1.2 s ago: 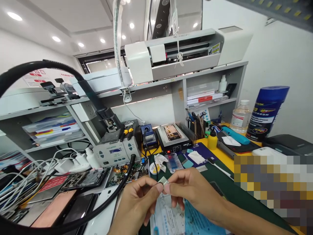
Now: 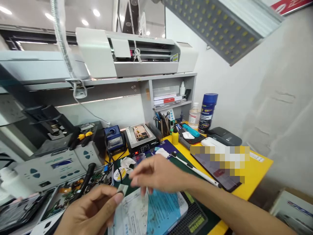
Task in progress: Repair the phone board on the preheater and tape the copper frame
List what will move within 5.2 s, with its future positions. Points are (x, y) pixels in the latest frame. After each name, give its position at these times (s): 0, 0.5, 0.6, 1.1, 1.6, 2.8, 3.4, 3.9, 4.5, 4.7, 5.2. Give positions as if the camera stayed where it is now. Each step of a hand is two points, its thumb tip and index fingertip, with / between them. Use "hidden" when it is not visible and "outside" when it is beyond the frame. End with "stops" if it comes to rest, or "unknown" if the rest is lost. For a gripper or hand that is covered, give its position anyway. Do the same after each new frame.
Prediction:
gray rectangular scraper blade: (118, 193) (112, 197) (115, 196) (118, 197) (121, 198) (129, 208) (128, 210) (125, 219) stops
double-edge razor blade: hidden (158, 178) (158, 178) (158, 178) (149, 171) (135, 192) (141, 171) (140, 186) (137, 193) (136, 195) (141, 196)
right hand: (135, 178)/(135, 179) (169, 166)/(167, 163) (170, 165)/(167, 164) (171, 165)/(168, 163) (151, 175)/(152, 177) (141, 193)/(134, 203) (147, 172)/(138, 169) (144, 190)/(136, 190) (130, 197)/(136, 195) (135, 191)/(141, 200) (135, 183)/(141, 192)

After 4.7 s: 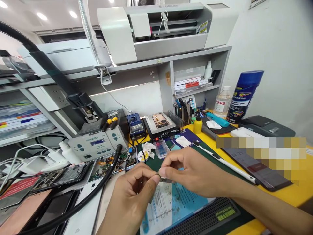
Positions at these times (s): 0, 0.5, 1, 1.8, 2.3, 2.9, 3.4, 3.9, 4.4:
left hand: (160, 175)/(160, 188) (160, 174)/(160, 188) (152, 171)/(152, 184) (154, 174)/(152, 189) (155, 176)/(154, 190) (152, 173)/(151, 187) (145, 166)/(149, 183) unknown
right hand: (161, 171)/(167, 181) (161, 164)/(166, 174) (158, 163)/(158, 167) (162, 156)/(162, 167) (158, 169)/(160, 180) (159, 171)/(159, 167) (159, 177)/(153, 182) (213, 111)/(207, 118) (196, 128)/(202, 129)

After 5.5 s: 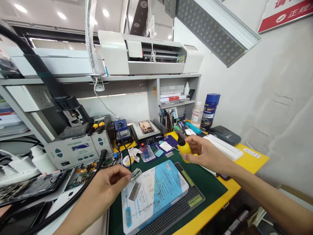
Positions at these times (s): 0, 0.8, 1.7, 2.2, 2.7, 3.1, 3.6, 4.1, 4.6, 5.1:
double-edge razor blade: (135, 175) (147, 170) (145, 166) (144, 166) stops
small yellow bottle with black cap: (184, 149) (185, 146) (185, 130) (176, 128) stops
left hand: (134, 173)/(131, 182) (146, 168)/(143, 175) (145, 163)/(141, 170) (144, 163)/(140, 170) (142, 164)/(141, 171) stops
right hand: (184, 156)/(184, 147) (183, 151)/(184, 144) (183, 132)/(188, 129) (174, 130)/(178, 128) (174, 129)/(179, 126) (154, 132)/(148, 129) (148, 133)/(146, 132) (149, 132)/(146, 132) (150, 132)/(144, 132) (152, 132)/(146, 134)

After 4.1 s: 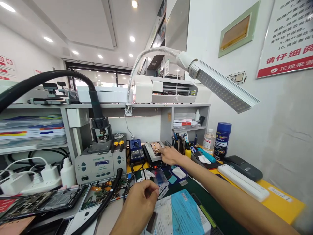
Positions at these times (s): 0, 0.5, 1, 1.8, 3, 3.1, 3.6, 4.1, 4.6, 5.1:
left hand: (160, 188)/(160, 195) (160, 189)/(159, 196) (162, 189)/(159, 197) (160, 188)/(158, 197) (165, 190)/(160, 203) (165, 190)/(161, 203) (164, 187)/(161, 200) (165, 187)/(161, 199) (165, 186)/(161, 198) (167, 187)/(162, 195)
right hand: (163, 155)/(160, 154) (164, 155)/(158, 154) (166, 155)/(160, 157) (168, 156)/(160, 155) (169, 195)/(172, 200) (169, 193)/(173, 200) (170, 188)/(171, 196) (173, 191)/(172, 196) (172, 195)/(170, 197) (169, 187)/(171, 193)

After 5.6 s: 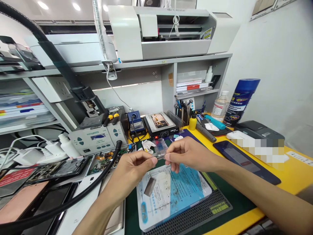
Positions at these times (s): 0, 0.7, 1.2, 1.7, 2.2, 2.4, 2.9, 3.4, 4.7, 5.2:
double-edge razor blade: (160, 156) (158, 156) (158, 154) (156, 156) (164, 143) (171, 133) (171, 140) (181, 139) (182, 142) (182, 142)
left hand: (160, 159)/(155, 168) (157, 155)/(155, 160) (154, 154)/(152, 156) (154, 153)/(153, 162) (152, 152)/(151, 159) (148, 152)/(145, 161) (152, 179)/(148, 173) (153, 182)/(148, 179) (159, 140)/(160, 146) (155, 140)/(157, 143)
right hand: (165, 159)/(168, 164) (162, 163)/(164, 162) (163, 156)/(162, 156) (173, 155)/(161, 151) (168, 143)/(169, 147) (176, 132)/(176, 136) (178, 140)/(175, 139) (188, 140)/(183, 140) (183, 130)/(182, 133) (155, 113)/(156, 112)

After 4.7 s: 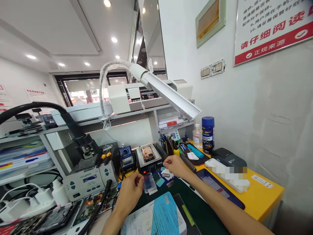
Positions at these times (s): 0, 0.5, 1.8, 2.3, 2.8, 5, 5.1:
left hand: (142, 177)/(144, 182) (138, 178)/(140, 180) (142, 179)/(145, 184) (143, 180)/(145, 184) (145, 159)/(146, 153) (149, 156)/(147, 154) (149, 155)/(146, 153)
right hand: (164, 163)/(164, 167) (142, 148)/(144, 147) (151, 159)/(149, 160) (152, 162)/(150, 163) (153, 161)/(150, 161) unknown

